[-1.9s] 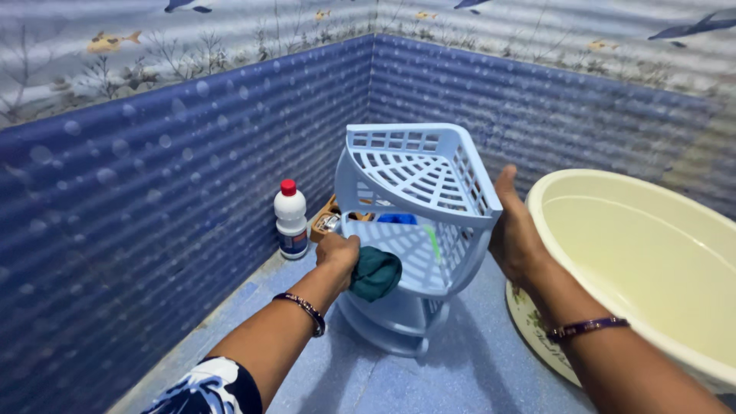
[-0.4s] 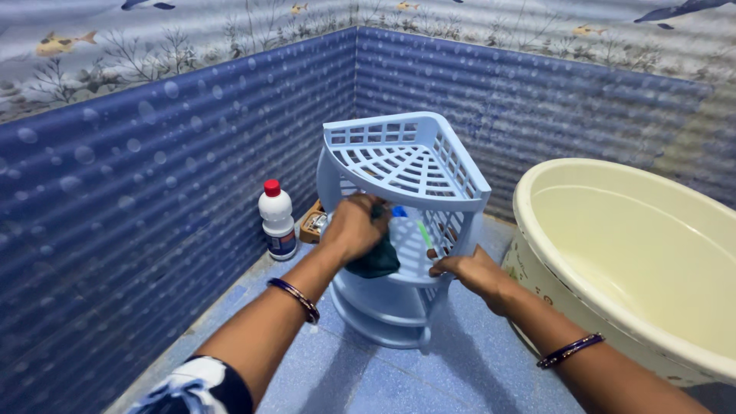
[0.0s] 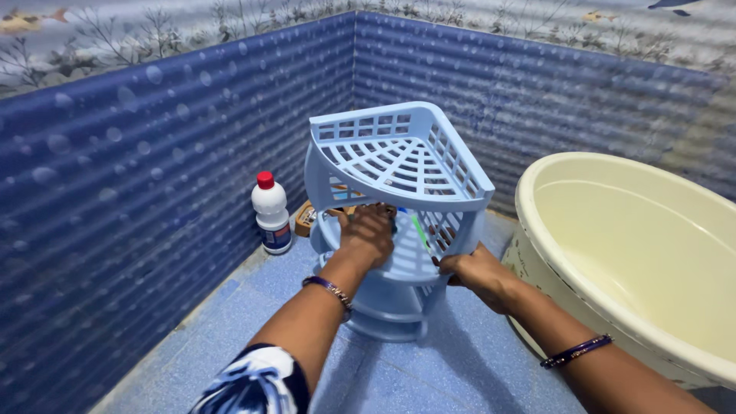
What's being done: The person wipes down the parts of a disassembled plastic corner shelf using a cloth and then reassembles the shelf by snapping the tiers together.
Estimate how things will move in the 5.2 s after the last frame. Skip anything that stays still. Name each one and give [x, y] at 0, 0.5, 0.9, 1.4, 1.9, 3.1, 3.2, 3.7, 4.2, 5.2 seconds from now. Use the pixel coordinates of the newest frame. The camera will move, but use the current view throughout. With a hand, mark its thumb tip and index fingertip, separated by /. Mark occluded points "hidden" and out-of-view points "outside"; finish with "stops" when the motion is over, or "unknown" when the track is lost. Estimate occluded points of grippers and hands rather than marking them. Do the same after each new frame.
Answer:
light blue plastic corner shelf: [398, 221] [396, 224] [389, 225] [388, 222] [376, 225] [373, 222] [377, 221] [369, 227] [368, 224] [359, 248]
dark green cloth with patterned edge: [388, 225] [424, 269] [375, 268] [409, 269] [354, 259] [409, 307] [412, 309] [304, 274] [390, 254] [411, 206]
left hand: [381, 233]/[375, 209] [421, 278]/[442, 271] [355, 272]/[377, 276] [405, 257]/[424, 256] [346, 240]/[339, 226] [433, 272]/[426, 253] [436, 276]/[431, 255] [315, 270]/[329, 253] [387, 270]/[393, 241] [405, 200]/[387, 168]
right hand: [438, 268]/[432, 245] [443, 262]/[449, 232] [438, 262]/[442, 244] [439, 263]/[434, 245] [432, 259]/[434, 229] [426, 254]/[428, 222] [425, 249]/[426, 224] [425, 259]/[418, 242] [421, 260]/[419, 243] [427, 199]/[404, 212]

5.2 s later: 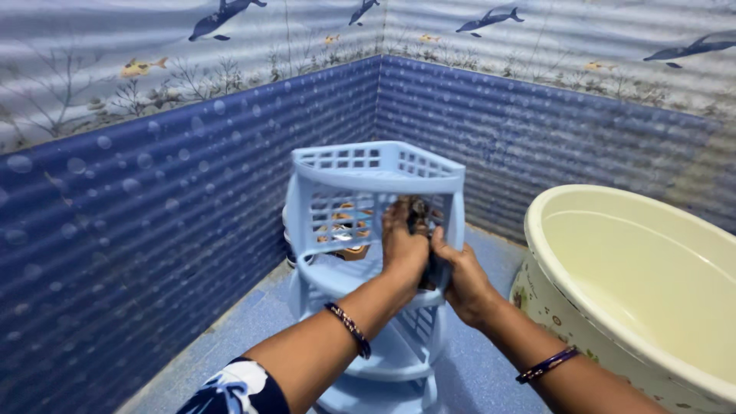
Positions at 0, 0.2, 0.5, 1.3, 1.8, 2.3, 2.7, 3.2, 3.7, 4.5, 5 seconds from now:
light blue plastic corner shelf: [374, 270] [382, 265] [368, 272] [371, 281] [388, 290] [402, 356] [413, 372] [410, 371] [414, 372] [412, 372] [408, 373]
dark green cloth with patterned edge: [423, 236] [439, 236] [419, 225] [405, 232] [401, 237] [372, 327] [359, 343] [379, 341] [364, 371] [348, 356] [356, 320]
left hand: [418, 230]/[403, 201] [432, 233]/[436, 206] [414, 213]/[406, 190] [400, 204]/[382, 197] [394, 251]/[413, 238] [368, 334]/[376, 329] [349, 359]/[363, 335] [369, 350]/[383, 338] [361, 383]/[379, 371] [372, 368]/[385, 359] [361, 337]/[368, 328]
right hand: [436, 229]/[416, 240] [449, 216]/[426, 226] [440, 223]/[421, 227] [435, 223]/[409, 234] [431, 215]/[423, 227] [377, 284]/[397, 287] [381, 296]/[390, 287] [378, 296]/[386, 282] [375, 298]/[386, 284] stops

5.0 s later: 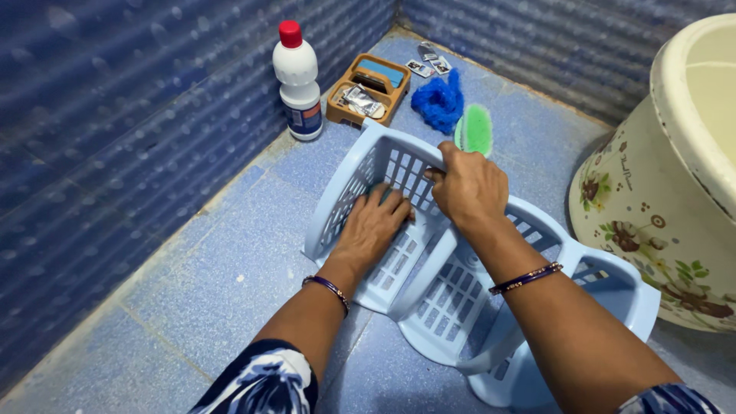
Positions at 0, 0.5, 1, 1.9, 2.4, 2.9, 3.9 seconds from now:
light blue plastic corner shelf: [462, 270] [474, 276] [471, 273] [476, 279] [469, 284] [455, 279] [404, 225]
dark green cloth with patterned edge: [391, 200] [400, 280] [396, 255] [440, 147] [402, 129] [435, 149] [486, 169]
left hand: [398, 221]/[407, 210] [374, 291]/[419, 265] [388, 268]/[409, 241] [430, 180]/[467, 145] [407, 153]/[428, 131] [430, 184]/[459, 150] [482, 197]/[491, 183]
right hand: [428, 175]/[444, 162] [429, 175]/[443, 158] [429, 173]/[447, 159] [471, 189]/[486, 196] [468, 190]/[478, 202] [463, 217]/[472, 175] [480, 206]/[483, 185]

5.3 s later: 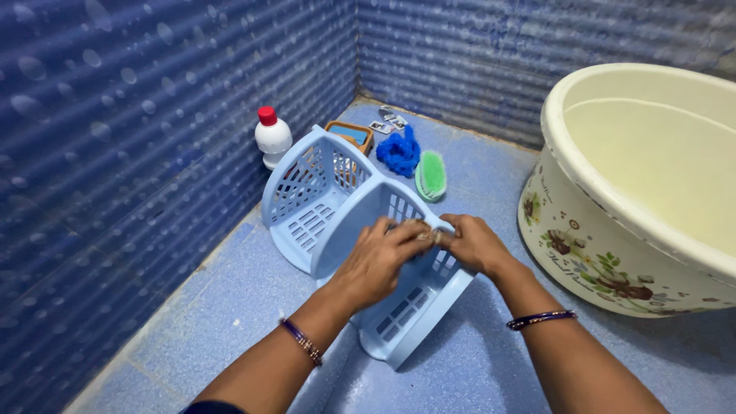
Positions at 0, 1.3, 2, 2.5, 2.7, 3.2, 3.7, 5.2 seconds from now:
light blue plastic corner shelf: [366, 241] [361, 243] [363, 235] [364, 230] [364, 234] [431, 213] [443, 174] [421, 161]
dark green cloth with patterned edge: [425, 238] [451, 295] [417, 334] [411, 341] [436, 318] [451, 228] [349, 136] [409, 31]
left hand: [400, 254]/[432, 239] [426, 311]/[461, 310] [398, 371]/[412, 368] [396, 356]/[419, 327] [439, 350]/[432, 284] [471, 179]/[461, 156] [373, 81]/[376, 78] [417, 38]/outside
right hand: [434, 239]/[441, 219] [422, 231]/[433, 219] [425, 235]/[437, 220] [429, 233]/[426, 227] [430, 226]/[424, 226] [537, 49]/[475, 123] [577, 40]/[499, 77] [483, 8]/[450, 65]

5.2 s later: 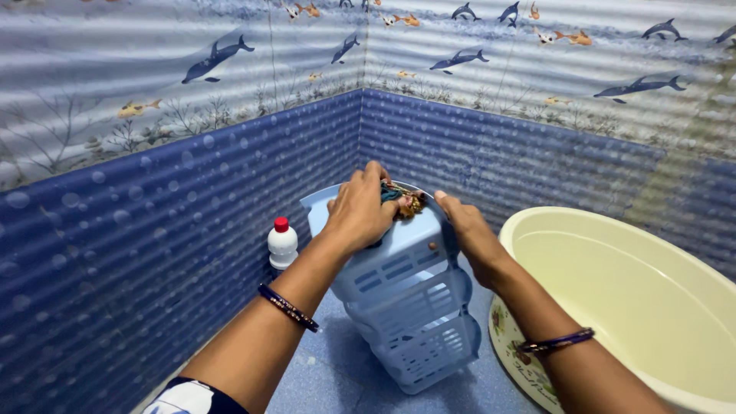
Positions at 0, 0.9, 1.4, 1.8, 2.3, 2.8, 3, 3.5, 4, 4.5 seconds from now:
light blue plastic corner shelf: [405, 282] [400, 289] [402, 287] [397, 286] [397, 286] [401, 288] [405, 287] [422, 290] [408, 283] [419, 291]
dark green cloth with patterned edge: [399, 201] [419, 210] [337, 210] [401, 216] [407, 203] [408, 203] [430, 221] [405, 193] [460, 227] [463, 241]
left hand: [404, 206]/[388, 180] [425, 216]/[417, 200] [351, 202]/[339, 196] [411, 218]/[410, 194] [411, 210]/[411, 191] [420, 213]/[408, 194] [430, 232]/[441, 210] [397, 198]/[409, 175] [452, 244]/[465, 203] [448, 256]/[470, 230]
right hand: [442, 195]/[424, 221] [441, 193]/[422, 219] [447, 198]/[434, 226] [447, 198]/[429, 222] [444, 194]/[422, 215] [440, 194]/[420, 217] [453, 193]/[433, 212] [449, 189]/[435, 208] [474, 187]/[451, 201] [487, 191]/[463, 200]

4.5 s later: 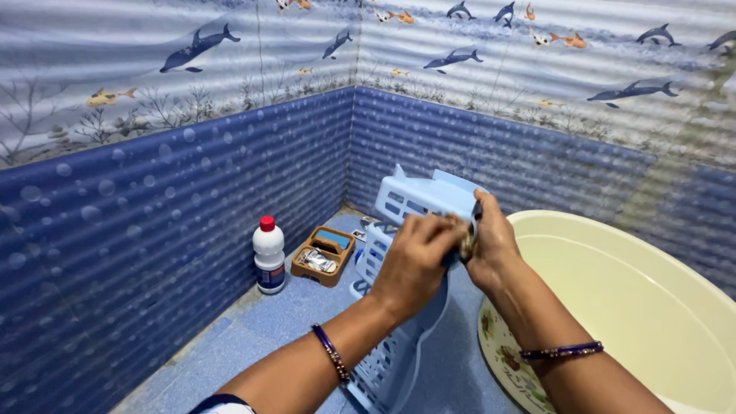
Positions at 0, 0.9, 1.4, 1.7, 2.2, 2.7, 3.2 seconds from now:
light blue plastic corner shelf: [407, 287] [410, 281] [409, 277] [406, 278] [409, 281] [399, 277] [429, 302]
dark green cloth with patterned edge: [455, 239] [407, 236] [415, 246] [410, 244] [409, 247] [350, 230] [410, 268]
left hand: [439, 254]/[463, 228] [405, 213]/[399, 195] [409, 220]/[403, 203] [407, 220]/[398, 202] [397, 217]/[389, 201] [348, 191]/[347, 183] [416, 232]/[413, 217]
right hand: [481, 189]/[456, 197] [475, 191]/[448, 190] [469, 190]/[440, 189] [468, 193]/[443, 196] [466, 193]/[437, 193] [472, 203]/[451, 209] [512, 245]/[501, 247]

